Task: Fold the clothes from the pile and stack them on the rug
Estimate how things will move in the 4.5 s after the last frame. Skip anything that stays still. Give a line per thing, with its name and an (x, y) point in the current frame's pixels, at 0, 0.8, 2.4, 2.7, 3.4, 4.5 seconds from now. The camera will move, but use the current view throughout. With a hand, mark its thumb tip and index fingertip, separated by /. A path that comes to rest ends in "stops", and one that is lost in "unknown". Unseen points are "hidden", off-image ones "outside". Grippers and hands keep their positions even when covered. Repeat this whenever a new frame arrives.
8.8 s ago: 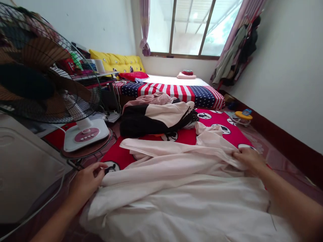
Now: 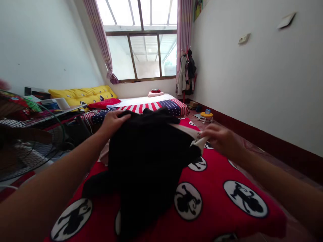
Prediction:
black and cream sweatshirt: (146, 165) (162, 185) (151, 169) (157, 176) (162, 178) (155, 178)
left hand: (134, 117)/(134, 116) (168, 193)/(163, 174) (103, 144)/(98, 142) (115, 204)/(116, 189) (115, 237)/(132, 219) unknown
right hand: (207, 139)/(200, 140) (193, 174)/(196, 164) (187, 121)/(187, 112) (209, 194)/(211, 178) (232, 162)/(227, 153) (207, 174)/(200, 173)

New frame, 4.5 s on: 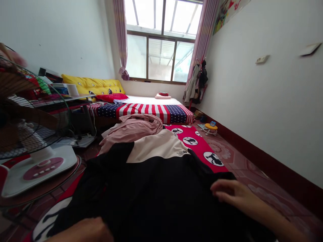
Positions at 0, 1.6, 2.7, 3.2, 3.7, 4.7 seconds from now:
black and cream sweatshirt: (159, 188) (165, 183) (159, 187) (173, 194) (168, 192) (167, 169)
right hand: (219, 197)/(210, 193) (181, 165)/(179, 155) (153, 198)/(150, 186) (185, 177)/(180, 173) (153, 181)/(155, 169) (146, 142)/(147, 128)

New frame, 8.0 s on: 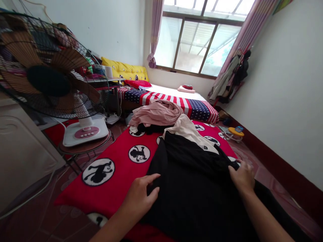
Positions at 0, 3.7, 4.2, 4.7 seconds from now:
left hand: (159, 187)/(162, 175) (177, 154)/(176, 142) (180, 154)/(181, 146) (188, 141)/(189, 140)

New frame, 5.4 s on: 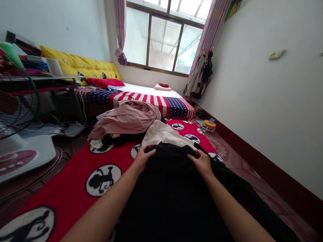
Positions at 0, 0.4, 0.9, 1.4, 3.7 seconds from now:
black and cream sweatshirt: (172, 185) (178, 191) (185, 207) (177, 212) (155, 180)
left hand: (155, 151)/(153, 145) (169, 164)/(171, 154) (169, 166)/(169, 155) (164, 188)/(164, 176) unknown
right hand: (188, 156)/(191, 153) (177, 161)/(176, 151) (235, 190)/(245, 180) (272, 160)/(270, 157) (161, 155)/(164, 146)

